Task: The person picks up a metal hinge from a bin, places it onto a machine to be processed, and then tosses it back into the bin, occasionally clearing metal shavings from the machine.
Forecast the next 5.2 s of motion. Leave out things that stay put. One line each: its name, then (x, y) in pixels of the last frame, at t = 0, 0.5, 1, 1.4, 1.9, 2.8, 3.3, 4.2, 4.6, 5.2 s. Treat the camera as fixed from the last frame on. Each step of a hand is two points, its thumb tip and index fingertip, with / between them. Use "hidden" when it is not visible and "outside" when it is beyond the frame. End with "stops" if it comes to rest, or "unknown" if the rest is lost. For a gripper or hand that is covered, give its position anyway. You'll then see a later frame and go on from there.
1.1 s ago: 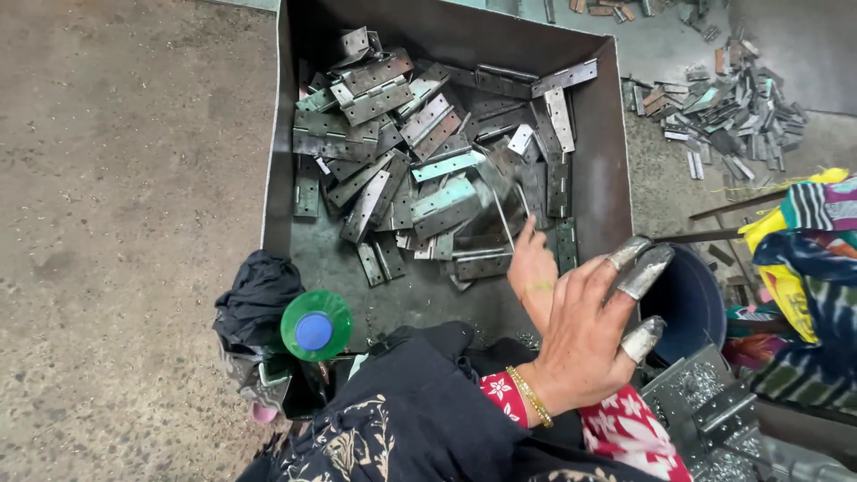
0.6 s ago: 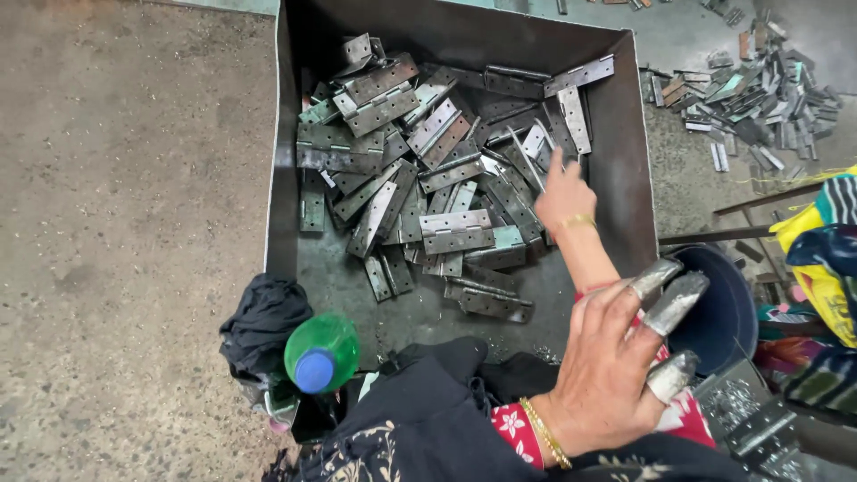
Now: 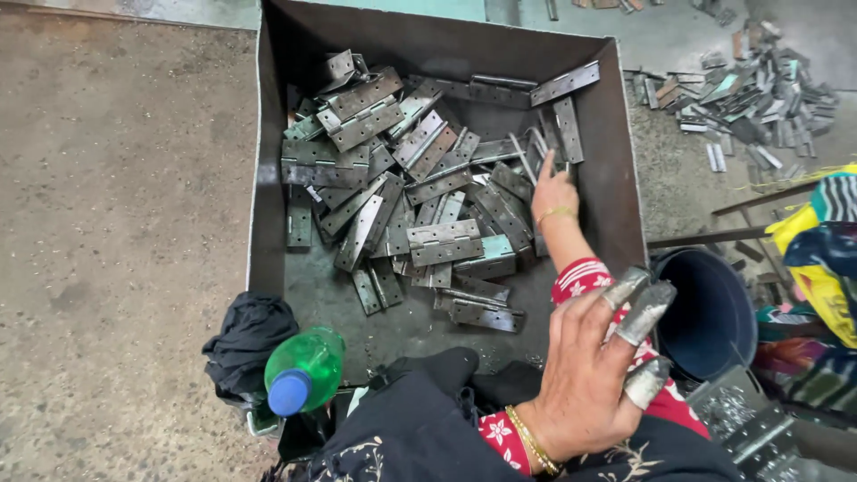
two-pronged metal tool: (530, 157) (520, 264) (568, 101) (558, 104) (537, 210) (498, 135) (552, 206) (564, 199) (534, 214) (517, 113)
silver metal hinge: (564, 83) (564, 83) (564, 83) (584, 75) (581, 115) (581, 115) (581, 115) (574, 187) hidden hidden
dark metal hinge: (501, 91) (501, 91) (501, 91) (501, 91) (501, 91) (519, 118) (518, 156) (499, 151) (499, 151) (506, 195)
left hand: (656, 371)/(650, 303) (672, 416)/(678, 350) (689, 388)/(687, 321) (674, 347)/(656, 280) (681, 406)/(679, 330) (686, 380)/(680, 315) (691, 412)/(695, 343) (698, 406)/(700, 338) (692, 415)/(697, 335) (695, 387)/(675, 312)
right hand: (549, 184)/(558, 148) (567, 265)/(581, 216) (586, 142)/(594, 83) (567, 150)/(587, 101) (567, 234)/(588, 183) (509, 175)/(521, 123) (562, 250)/(579, 191) (576, 229)/(594, 184) (546, 261)/(555, 206) (515, 151)/(539, 104)

